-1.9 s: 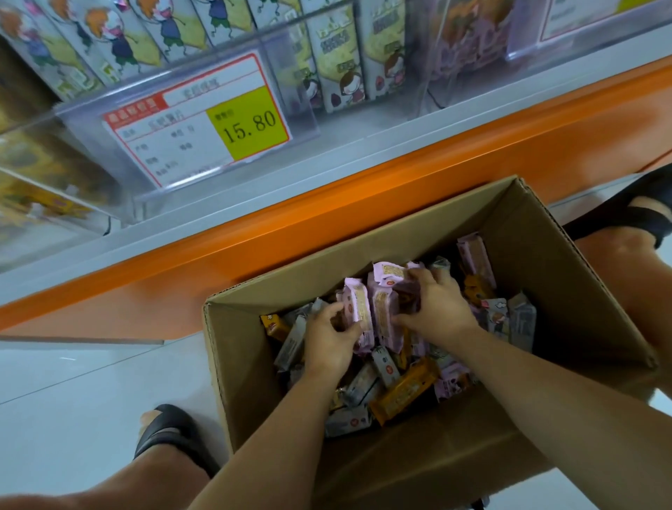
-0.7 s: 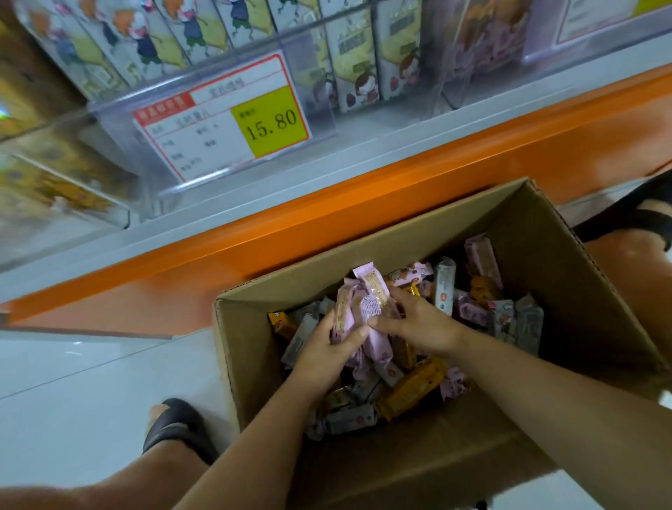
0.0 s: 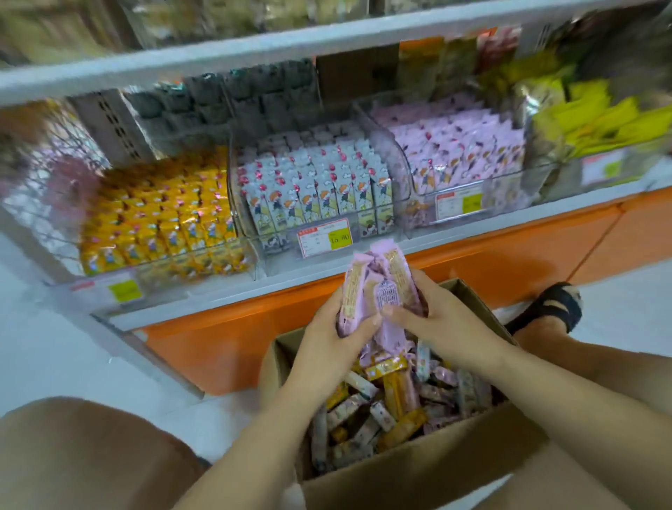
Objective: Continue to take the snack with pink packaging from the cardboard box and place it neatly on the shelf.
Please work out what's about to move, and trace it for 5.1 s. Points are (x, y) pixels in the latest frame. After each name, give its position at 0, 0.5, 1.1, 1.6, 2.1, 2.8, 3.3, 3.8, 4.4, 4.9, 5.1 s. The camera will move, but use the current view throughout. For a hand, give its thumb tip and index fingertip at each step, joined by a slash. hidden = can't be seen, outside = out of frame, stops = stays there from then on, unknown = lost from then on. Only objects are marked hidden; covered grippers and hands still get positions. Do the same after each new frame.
pink snack packet: (355, 294) (418, 127) (433, 94) (473, 76) (516, 109) (498, 127) (523, 114) (466, 137) (472, 149) (486, 161) (482, 161)
pink snack packet: (397, 279) (475, 117) (467, 95) (548, 79) (543, 112) (566, 107) (544, 114) (524, 138) (522, 144) (534, 144) (532, 148)
left hand: (384, 314)/(369, 269) (444, 146)/(436, 118) (452, 101)/(435, 84) (477, 97)/(469, 53) (521, 114)/(512, 91) (488, 131)/(492, 101) (530, 113)/(531, 86) (474, 142)/(468, 106) (483, 150)/(470, 127) (496, 164)/(490, 142) (491, 165)/(488, 140)
right hand: (380, 300)/(386, 257) (443, 139)/(445, 115) (452, 102)/(454, 92) (528, 98)/(536, 86) (521, 119)/(542, 95) (547, 106)/(568, 86) (530, 107)/(543, 82) (525, 144)/(530, 111) (527, 145)/(521, 131) (538, 131)/(522, 105) (536, 136)/(524, 130)

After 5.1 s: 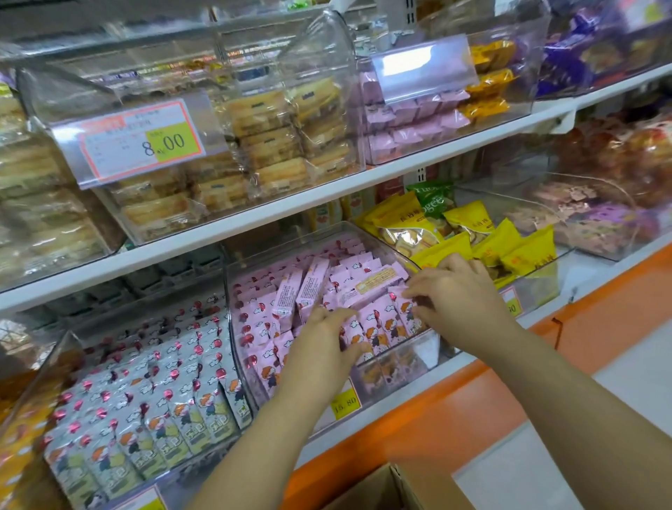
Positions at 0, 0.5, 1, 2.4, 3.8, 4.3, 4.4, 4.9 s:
pink snack packet: (373, 285) (369, 288) (373, 264) (325, 356) (337, 354) (314, 362) (314, 362) hidden
left hand: (366, 340)/(360, 304) (355, 341)/(346, 311) (333, 319)/(332, 314) (314, 304)/(320, 286) (332, 335)/(329, 341) (302, 341)/(312, 334) (301, 336)/(314, 329) (315, 361)/(320, 370)
right hand: (408, 295)/(396, 285) (403, 285)/(384, 257) (387, 267)/(384, 246) (322, 318)/(315, 322) (352, 337)/(327, 322) (333, 353)/(326, 331) (332, 348)/(330, 325) (344, 338)/(335, 311)

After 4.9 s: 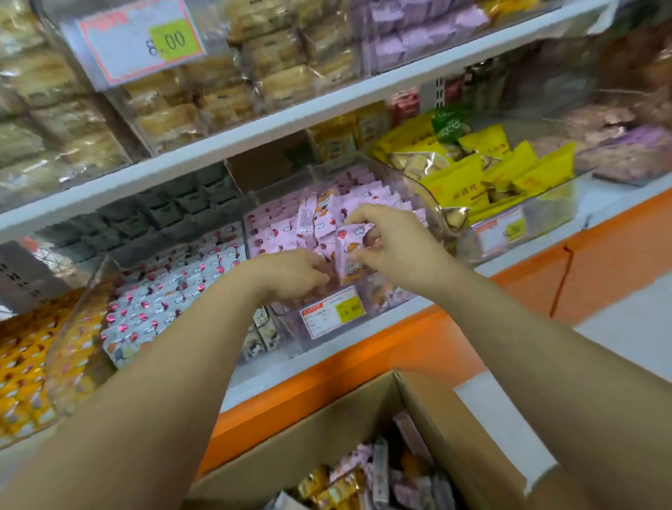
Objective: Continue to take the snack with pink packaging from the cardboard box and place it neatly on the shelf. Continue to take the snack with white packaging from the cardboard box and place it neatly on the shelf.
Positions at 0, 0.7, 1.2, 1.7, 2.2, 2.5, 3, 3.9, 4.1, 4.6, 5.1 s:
pink snack packet: (327, 210) (327, 210) (327, 210) (326, 202) (350, 188) (331, 216) (328, 270) hidden hidden hidden hidden
pink snack packet: (307, 212) (307, 212) (307, 212) (307, 201) (305, 184) (258, 231) (264, 257) hidden hidden hidden hidden
left hand: (324, 275)/(329, 284) (329, 280)/(320, 249) (315, 267)/(312, 239) (313, 212)/(300, 202) (311, 216)/(299, 179) (247, 222)/(243, 205) (266, 236)/(258, 237) (296, 291)/(300, 270) (284, 390)/(292, 375) (293, 503)/(297, 487) outside
right hand: (349, 251)/(342, 226) (348, 260)/(333, 237) (340, 257)/(334, 258) (321, 225)/(310, 210) (333, 184)/(342, 162) (325, 203)/(332, 168) (327, 269)/(313, 253) (315, 310)/(305, 302) (303, 395)/(297, 386) (387, 496)/(395, 478) outside/(385, 502)

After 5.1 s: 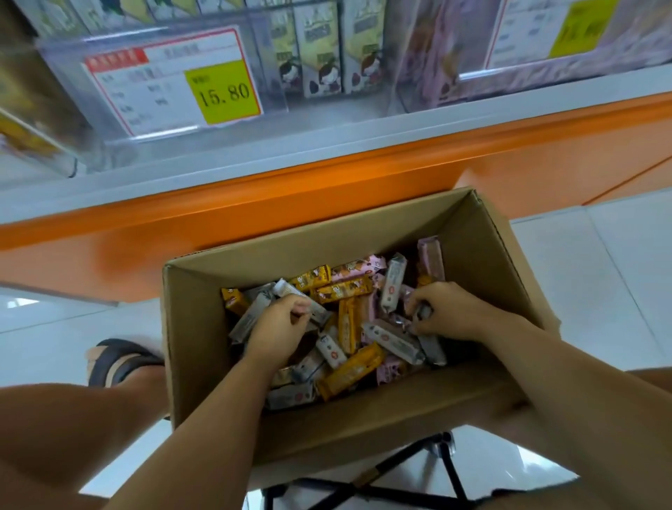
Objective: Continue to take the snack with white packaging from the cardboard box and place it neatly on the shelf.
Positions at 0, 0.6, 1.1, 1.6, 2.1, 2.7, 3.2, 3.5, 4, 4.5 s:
white snack packet: hidden hidden (296, 340) (299, 347) (297, 319) (308, 294) (310, 304) (306, 301) (304, 302) (298, 323)
white snack packet: (393, 341) (364, 328) (365, 335) (330, 307) (327, 302) (343, 298) (335, 298) (330, 295) (327, 293) (341, 311)
left hand: (305, 309)/(309, 302) (266, 319)/(257, 296) (294, 333)/(299, 324) (300, 381)/(295, 330) (307, 344)/(291, 293) (328, 309)/(288, 272) (302, 307)/(299, 282) (312, 312)/(300, 286) (320, 319)/(301, 277) (334, 355)/(308, 276)
right hand: (409, 326)/(403, 311) (365, 326)/(365, 292) (359, 347)/(358, 307) (318, 319)/(334, 288) (331, 326)/(335, 293) (368, 297)/(385, 273) (334, 303)/(359, 277) (319, 302)/(341, 288) (315, 302)/(327, 280) (327, 330)/(344, 282)

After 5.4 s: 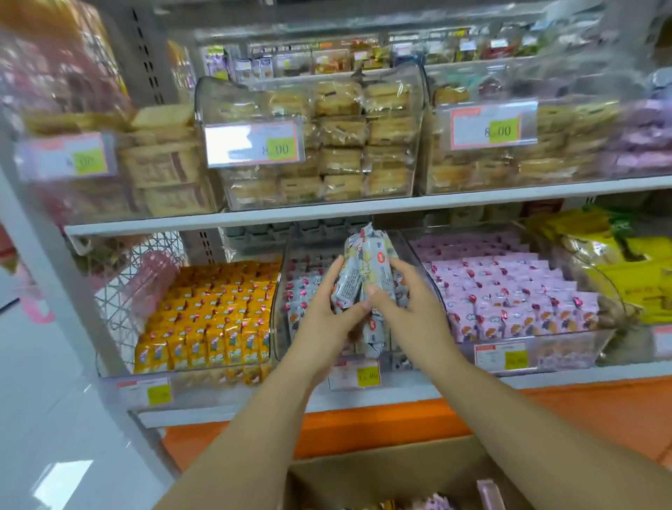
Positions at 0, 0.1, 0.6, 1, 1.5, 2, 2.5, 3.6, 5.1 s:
white snack packet: (349, 279) (353, 266) (363, 251) (353, 247) (283, 281) (273, 285) (283, 293) (292, 329) hidden
white snack packet: (378, 268) (379, 257) (386, 241) (394, 238) (339, 288) (297, 299) (310, 303) (307, 328) (362, 337)
left hand: (377, 297)/(348, 250) (380, 283)/(353, 243) (388, 256)/(364, 232) (360, 251)/(353, 235) (288, 274)/(291, 262) (280, 292)/(278, 250) (284, 291)/(284, 257) (294, 312)/(295, 292) (348, 323)/(356, 316)
right hand: (368, 285)/(379, 254) (369, 271)/(380, 243) (384, 250)/(391, 241) (388, 248)/(399, 234) (334, 294)/(338, 284) (290, 308)/(313, 268) (320, 318)/(317, 293) (304, 320)/(300, 296) (362, 360)/(379, 351)

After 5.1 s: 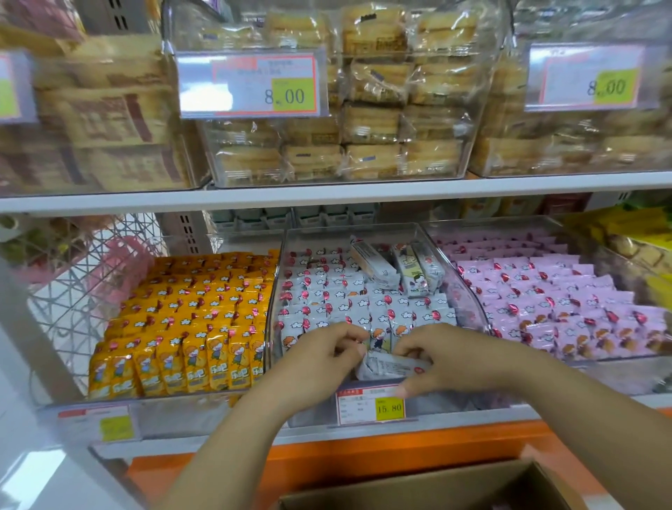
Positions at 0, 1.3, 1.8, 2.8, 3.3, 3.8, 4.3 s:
white snack packet: (391, 366) (477, 324) (482, 351) stops
white snack packet: (410, 269) (410, 269) (410, 269) (414, 270) (428, 309) (441, 352) (440, 353)
left hand: (364, 341)/(373, 330) (463, 334)/(450, 319) (457, 347)/(461, 339) (429, 256)/(402, 233) (426, 293)/(417, 268) (442, 351)/(433, 333) (394, 251)/(360, 268)
right hand: (385, 391)/(406, 379) (482, 319)/(460, 275) (485, 324)/(468, 297) stops

